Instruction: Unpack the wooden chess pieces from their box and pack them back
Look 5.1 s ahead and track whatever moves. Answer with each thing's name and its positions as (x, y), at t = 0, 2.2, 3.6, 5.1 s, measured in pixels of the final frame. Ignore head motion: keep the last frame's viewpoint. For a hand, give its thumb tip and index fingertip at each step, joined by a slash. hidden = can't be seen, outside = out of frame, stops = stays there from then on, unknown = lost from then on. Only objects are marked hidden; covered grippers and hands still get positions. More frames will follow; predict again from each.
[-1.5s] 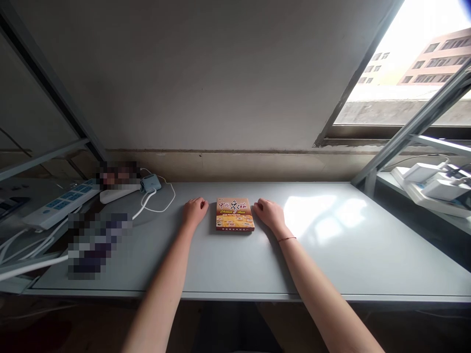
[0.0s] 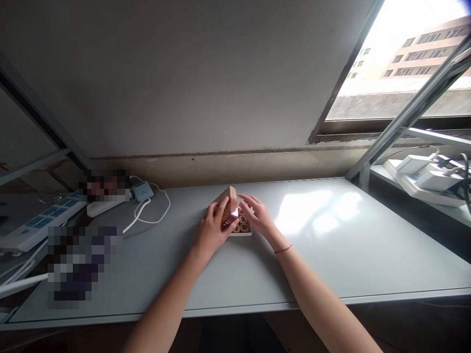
chess box lid: (227, 201) (188, 228) stops
left hand: (235, 222)/(226, 198) (220, 259)/(227, 240) (212, 208)/(215, 209) (223, 207)/(225, 208)
right hand: (241, 203)/(237, 196) (246, 211)/(239, 206) (252, 202)/(247, 201) (233, 214)/(229, 205)

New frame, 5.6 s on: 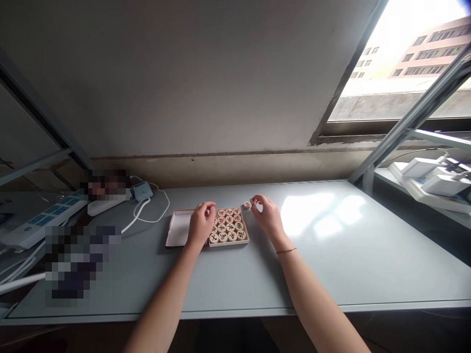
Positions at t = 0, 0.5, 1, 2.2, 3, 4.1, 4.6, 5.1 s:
round wooden chess piece: (247, 206) (246, 208) hidden (245, 191) stops
round wooden chess piece: (252, 201) (246, 204) (247, 188) stops
round wooden chess piece: hidden hidden hidden hidden (217, 198) (227, 202) (252, 188) (252, 189)
left hand: (213, 207)/(216, 207) (208, 208)/(212, 208) (206, 209)/(210, 209) (221, 211)/(219, 217) (217, 199)/(215, 196) (229, 211)/(228, 199) (229, 212)/(230, 197) (225, 210)/(230, 204)
right hand: (251, 203)/(250, 200) (250, 208)/(246, 205) (249, 191)/(246, 188) (239, 203)/(239, 202) (257, 201)/(255, 198) (230, 202)/(227, 198) (254, 193)/(252, 191) (254, 193)/(253, 191)

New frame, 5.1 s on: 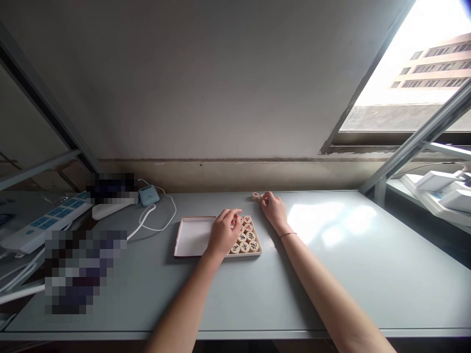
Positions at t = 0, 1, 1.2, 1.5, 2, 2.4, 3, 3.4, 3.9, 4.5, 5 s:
round wooden chess piece: hidden hidden hidden hidden (261, 204) (268, 208) (267, 198) stops
round wooden chess piece: hidden hidden hidden hidden (240, 208) (240, 210) (238, 211) (244, 210) (274, 196) (268, 195) (270, 194)
left hand: (237, 218)/(243, 213) (231, 219)/(231, 227) (238, 219)/(236, 225) (239, 215)/(237, 216) (240, 211)/(237, 212) (240, 213)/(237, 213) (239, 212)/(237, 213) (242, 215)/(243, 211) (242, 216)/(245, 215) (237, 217)/(241, 217) (239, 215)/(236, 225)
right hand: (264, 200)/(262, 198) (252, 208)/(251, 207) (246, 212)/(245, 213) (250, 214)/(248, 205) (261, 207)/(259, 204) (270, 210)/(269, 208) (266, 208)/(269, 199) (245, 221)/(240, 210) (274, 196)/(272, 194) (270, 198)/(267, 196) (255, 211)/(253, 218)

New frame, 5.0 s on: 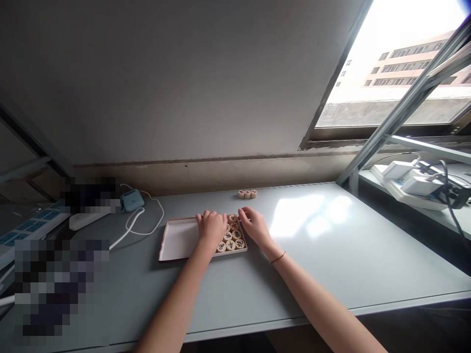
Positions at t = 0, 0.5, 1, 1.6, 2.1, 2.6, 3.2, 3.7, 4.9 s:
round wooden chess piece: hidden hidden (231, 212) (263, 203) (261, 196) stops
round wooden chess piece: hidden hidden (222, 214) (215, 209) (219, 210) (225, 214) (254, 196) (262, 194) (260, 192)
left hand: (224, 215)/(222, 225) (232, 214)/(231, 216) (227, 212)/(227, 213) (219, 211)/(217, 205) (222, 211)/(219, 205) (228, 216)/(227, 209) (228, 219)/(230, 209) (229, 220)/(233, 211) (212, 223)/(216, 231)
right hand: (240, 209)/(239, 216) (240, 213)/(236, 210) (235, 215)/(230, 211) (263, 203)/(260, 204) (264, 204)/(260, 196) (250, 203)/(246, 199) (252, 198)/(251, 194) (262, 197)/(260, 195) (234, 211)/(233, 220)

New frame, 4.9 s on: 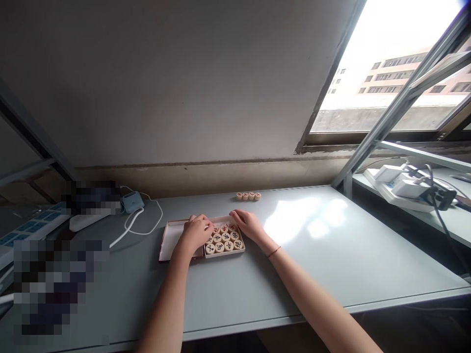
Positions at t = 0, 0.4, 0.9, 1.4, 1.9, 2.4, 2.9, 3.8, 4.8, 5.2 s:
round wooden chess piece: hidden hidden (207, 225) (228, 211) (241, 207) stops
round wooden chess piece: hidden hidden hidden hidden hidden hidden (219, 214) (241, 201) stops
left hand: (211, 224)/(214, 232) (210, 228)/(215, 230) (210, 224)/(215, 220) (217, 217)/(217, 214) (207, 227)/(209, 234) (209, 228)/(211, 232) (218, 215)/(217, 211) (219, 216)/(220, 214) (218, 229)/(222, 228) (220, 215)/(220, 212)
right hand: (232, 213)/(231, 221) (233, 214)/(231, 219) (234, 213)/(231, 214) (231, 216)/(225, 213) (243, 211)/(241, 209) (242, 211)/(241, 201) (223, 223)/(217, 219) (244, 207)/(240, 203) (234, 214)/(229, 212) (222, 224)/(221, 216)

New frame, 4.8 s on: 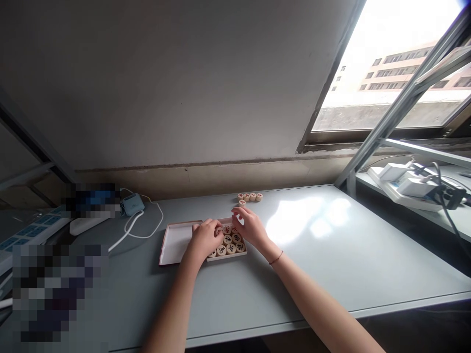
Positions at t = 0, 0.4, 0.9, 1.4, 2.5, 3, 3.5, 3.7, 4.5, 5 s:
round wooden chess piece: hidden (220, 217) (246, 208) (253, 208) (253, 208) (249, 206) stops
round wooden chess piece: hidden hidden (212, 213) (223, 219) (253, 205) (249, 201) stops
left hand: (219, 231)/(223, 230) (221, 217)/(221, 214) (217, 216)/(215, 208) (224, 222)/(226, 215) (224, 223)/(228, 217) (222, 224)/(228, 220) (224, 226)/(228, 224) (225, 227)/(229, 225) (226, 227)/(230, 226) (226, 226)/(229, 229)
right hand: (235, 216)/(231, 214) (223, 226)/(222, 219) (246, 209)/(245, 204) (234, 215)/(233, 213) (254, 210)/(252, 207) (252, 206)/(251, 203) (251, 205)/(251, 202) (251, 205)/(251, 201) (245, 210)/(240, 209) (249, 210)/(245, 210)

